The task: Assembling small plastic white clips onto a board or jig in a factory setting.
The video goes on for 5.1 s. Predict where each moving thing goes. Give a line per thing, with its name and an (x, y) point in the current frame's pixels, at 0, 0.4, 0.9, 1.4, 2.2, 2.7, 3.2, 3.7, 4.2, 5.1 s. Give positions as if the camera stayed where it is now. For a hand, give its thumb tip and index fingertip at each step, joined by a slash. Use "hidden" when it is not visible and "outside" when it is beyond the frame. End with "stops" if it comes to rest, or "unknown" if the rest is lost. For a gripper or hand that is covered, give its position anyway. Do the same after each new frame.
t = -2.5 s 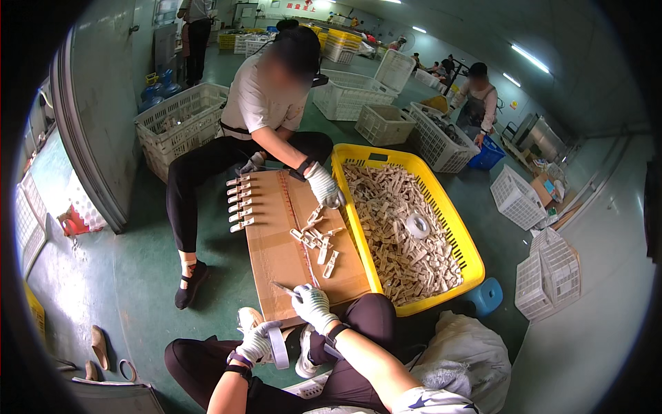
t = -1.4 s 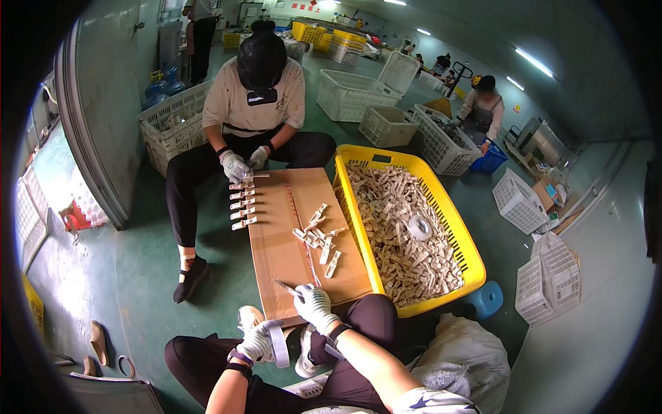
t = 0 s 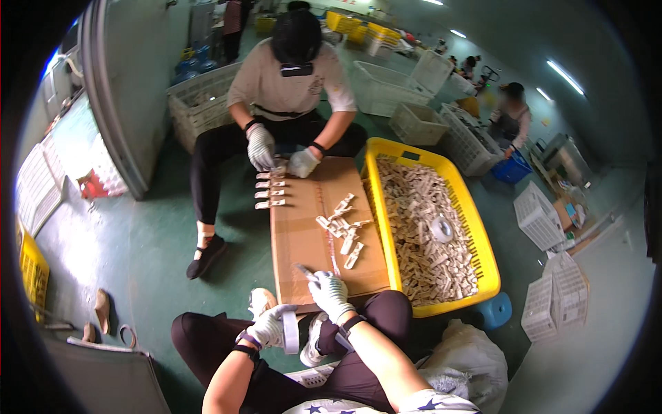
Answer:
small metal knife: (308, 274) (311, 274) (314, 274) (313, 274) (316, 277) (318, 278) (322, 280) (320, 281) hidden hidden
left hand: (291, 310)/(293, 315) (295, 308)/(292, 314) (296, 307)/(297, 315) (295, 308)/(295, 314) (296, 308)/(296, 314) (297, 306)/(298, 313) (298, 306)/(295, 312) (297, 314)/(298, 313) (291, 331)/(302, 309) (302, 327)/(304, 314)
right hand: (314, 283)/(317, 280) (316, 283)/(320, 279) (319, 284)/(322, 278) (318, 284)/(322, 278) (322, 286)/(325, 281) (324, 287)/(326, 280) (327, 288)/(331, 285) (327, 288)/(330, 287) (311, 301)/(309, 298) (307, 307)/(305, 303)

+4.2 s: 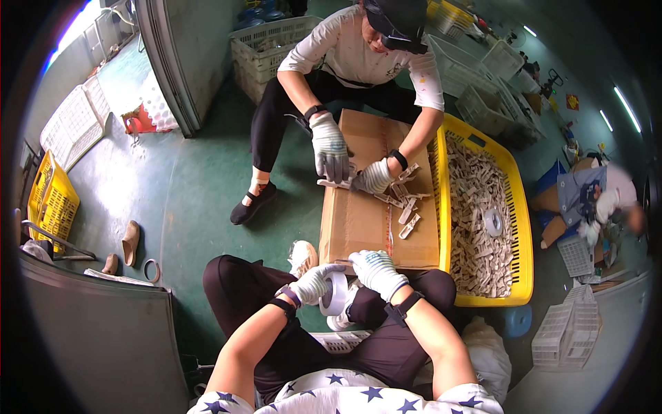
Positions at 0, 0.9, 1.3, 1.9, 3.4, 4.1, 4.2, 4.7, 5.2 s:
roll of clear tape: (334, 293) (336, 299) (329, 303) (327, 264) (387, 230) (377, 231) (370, 230) (338, 279) (338, 295)
left hand: (328, 291)/(345, 270) (343, 289)/(347, 276) (333, 295)/(340, 280) (319, 258)/(322, 232) (361, 121)/(345, 113) (360, 117)/(340, 114) (357, 115)/(332, 105) (327, 204)/(311, 190) (314, 269)/(314, 266)
right hand: (358, 264)/(356, 261) (352, 270)/(350, 265) (369, 261)/(366, 258) (333, 273)/(319, 264) (396, 261)/(370, 246) (382, 261)/(358, 254) (373, 261)/(353, 252) (329, 292)/(320, 289) (337, 291)/(329, 293)

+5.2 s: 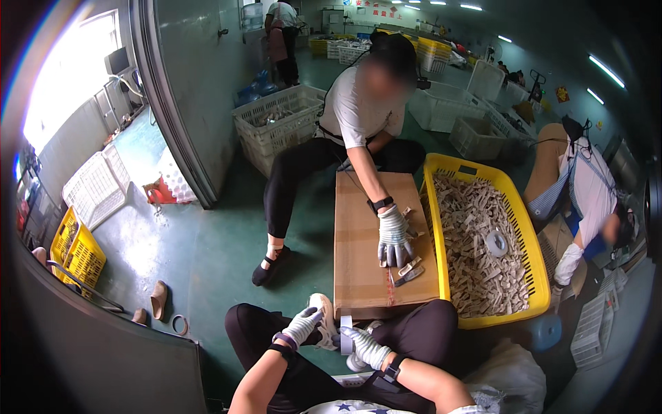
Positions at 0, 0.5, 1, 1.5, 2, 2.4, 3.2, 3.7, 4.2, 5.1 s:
handful of white plastic clips: hidden hidden hidden hidden hidden hidden hidden (456, 288) (412, 214) (385, 218)
left hand: (323, 314)/(325, 312) (324, 319)/(326, 317) (324, 323)/(327, 321) (328, 330)/(337, 315) (343, 334)/(355, 321) (343, 331)/(348, 319) (349, 316)/(349, 312) (346, 321)/(349, 318) stops
right hand: (344, 330)/(338, 333) (342, 330)/(336, 333) (343, 326)/(335, 330) (341, 327)/(337, 327) (343, 333)/(343, 328) (427, 276)/(446, 252) (446, 308)/(443, 290) (455, 284)/(452, 281) (412, 218)/(410, 207) (388, 199)/(397, 195)

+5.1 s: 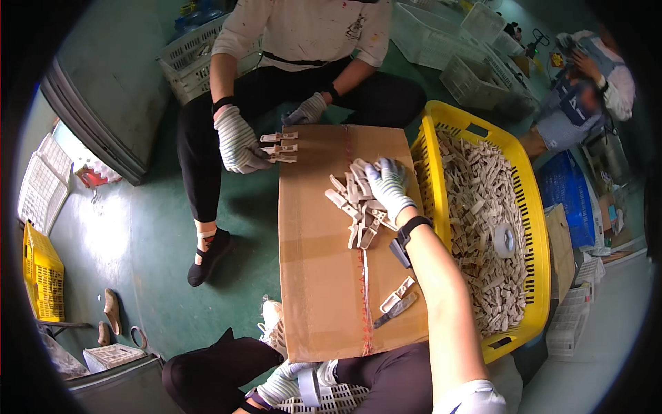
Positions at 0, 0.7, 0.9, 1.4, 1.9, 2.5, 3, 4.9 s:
roll of clear tape: (309, 386) (311, 383) (312, 381) (313, 383) (293, 390) (306, 382) (309, 378) (327, 375)
handful of white plastic clips: hidden hidden hidden hidden (401, 248) (447, 245) (468, 203) (364, 171)
left hand: (312, 367)/(318, 356) (313, 363)/(315, 351) (307, 364)/(310, 354) (315, 364)/(316, 355) (312, 364)/(313, 355) (308, 362)/(311, 355) (312, 371)/(314, 355) (325, 353)/(329, 351)
right hand: (368, 169)/(382, 160) (463, 266)/(476, 246) (436, 266)/(466, 242) (430, 280)/(438, 259) (427, 262)/(430, 253) (451, 256)/(455, 246) (467, 219)/(473, 195) outside

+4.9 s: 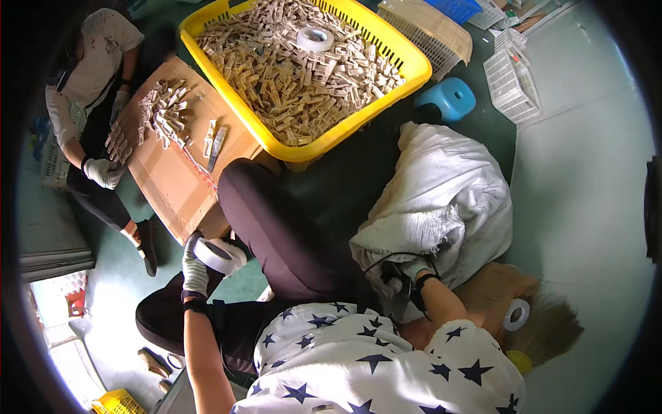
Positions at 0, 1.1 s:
roll of clear tape: (218, 256) (205, 267)
left hand: (194, 238)/(201, 235) (190, 252)/(193, 253)
right hand: (401, 264)/(401, 256) (380, 270)/(373, 269)

